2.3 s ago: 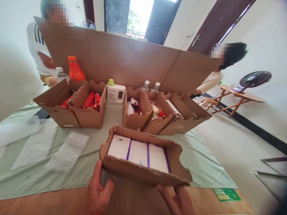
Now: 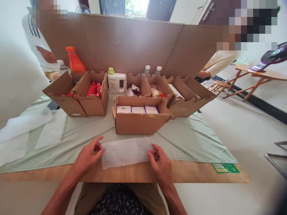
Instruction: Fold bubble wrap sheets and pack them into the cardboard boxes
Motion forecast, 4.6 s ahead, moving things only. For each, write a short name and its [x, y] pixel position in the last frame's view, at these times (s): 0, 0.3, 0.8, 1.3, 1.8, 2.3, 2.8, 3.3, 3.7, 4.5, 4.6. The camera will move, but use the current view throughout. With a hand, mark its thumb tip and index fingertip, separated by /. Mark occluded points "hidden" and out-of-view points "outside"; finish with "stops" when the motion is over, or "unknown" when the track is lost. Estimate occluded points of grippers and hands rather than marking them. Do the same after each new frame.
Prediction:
bubble wrap sheet: [127, 152] [128, 152] [134, 152] [134, 152] [127, 161] [121, 160] [121, 160] [116, 164] [118, 155] [126, 166] [125, 164]
left hand: [101, 149]/[102, 139] [108, 155]/[112, 146] [117, 162]/[121, 150] [111, 157]/[115, 155] [106, 152]/[102, 160] [108, 150]/[99, 160] [107, 154]/[108, 151] [110, 153]/[106, 156] [103, 144]/[101, 148] [109, 154]/[113, 144] [115, 160]/[121, 150]
right hand: [150, 151]/[152, 145] [145, 153]/[142, 145] [162, 161]/[158, 151] [160, 155]/[155, 155] [157, 150]/[153, 148] [140, 163]/[137, 165] [137, 154]/[133, 147] [127, 152]/[123, 150] [138, 156]/[131, 156] [142, 170]/[136, 160] [132, 168]/[126, 157]

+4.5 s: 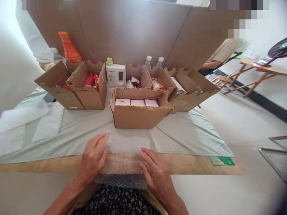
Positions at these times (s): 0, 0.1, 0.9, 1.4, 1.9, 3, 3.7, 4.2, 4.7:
bubble wrap sheet: [124, 159] [124, 157] [123, 162] [127, 150] [127, 150] [130, 153] [133, 152] [133, 156] [132, 161]
left hand: [108, 147]/[111, 138] [114, 153]/[119, 143] [90, 160]/[103, 151] [103, 151]/[104, 143] [111, 152]/[115, 149] [107, 149]/[108, 139] [111, 145]/[112, 146] [111, 158]/[115, 156] [106, 167]/[114, 162]
right hand: [140, 162]/[134, 153] [130, 161]/[125, 150] [148, 174]/[140, 167] [148, 155]/[150, 150] [142, 161]/[137, 154] [153, 147]/[151, 139] [153, 144]/[151, 145] [159, 159]/[155, 150] [154, 161]/[147, 159]

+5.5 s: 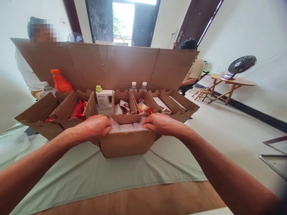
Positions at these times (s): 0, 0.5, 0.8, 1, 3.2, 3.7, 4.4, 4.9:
cardboard box with white-and-purple packs: [129, 137] [129, 137] [129, 137] [129, 137] [89, 140] [100, 113] [96, 109] [96, 109]
cardboard box with red snack bags: [75, 109] [75, 109] [75, 109] [75, 109] [75, 109] [75, 109] [75, 109] [67, 131]
bubble wrap sheet: [128, 127] [127, 131] [127, 131] [127, 130] [101, 106] stops
left hand: [110, 128]/[104, 133] [107, 131]/[108, 130] [107, 132]/[106, 133] [107, 126]/[106, 125] [111, 190]/[90, 171] [117, 140]/[106, 130] [75, 183]/[78, 171] [59, 189]/[46, 179]
right hand: [147, 125]/[147, 131] [148, 129]/[144, 130] [150, 128]/[149, 132] [152, 121]/[150, 126] [113, 140]/[112, 128] [120, 136]/[114, 138] [96, 135]/[94, 124] [77, 144]/[71, 147]

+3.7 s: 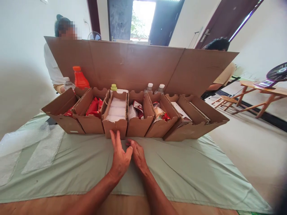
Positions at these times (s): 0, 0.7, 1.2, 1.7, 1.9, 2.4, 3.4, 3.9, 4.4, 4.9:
cardboard box with white-and-purple packs: [116, 115] [115, 109] stops
cardboard box with red snack bags: [92, 112] [92, 112] [80, 129] [118, 185] [119, 177] [131, 142] [138, 140] [130, 145] stops
bubble wrap sheet: [45, 150] [45, 150] [45, 150] [45, 150] [45, 150] [45, 150] [44, 146] [108, 206] [127, 185] [127, 189]
left hand: [128, 144]/[118, 131] [85, 179]/[89, 168] [71, 182]/[61, 169] [81, 196]/[75, 176] [87, 195]/[86, 175] [109, 157]/[109, 148] [43, 159]/[46, 159] outside [84, 208]/[100, 204] [107, 196]/[117, 185]
right hand: [132, 140]/[125, 140] [109, 135]/[108, 124] [91, 143]/[86, 144] [168, 212]/[165, 177] [145, 210]/[148, 184] [147, 165]/[148, 161] [147, 163]/[149, 163] [142, 202]/[137, 182] [152, 193]/[156, 177] [123, 198]/[117, 182]

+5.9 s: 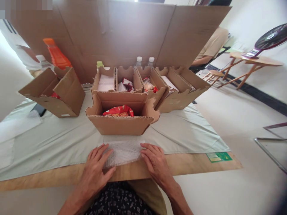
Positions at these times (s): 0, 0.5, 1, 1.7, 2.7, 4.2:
bubble wrap sheet: [123, 152] [126, 160] [121, 163] [122, 161] [122, 160] [119, 157]
left hand: [110, 163]/[112, 151] [110, 156]/[115, 150] [104, 142]/[104, 144] [107, 161]/[112, 156] [99, 156]/[101, 151] [106, 159]/[113, 155]
right hand: [145, 152]/[140, 154] [145, 154]/[140, 155] [148, 144]/[148, 134] [140, 163]/[136, 154] [148, 156]/[148, 146] [123, 162]/[119, 153]

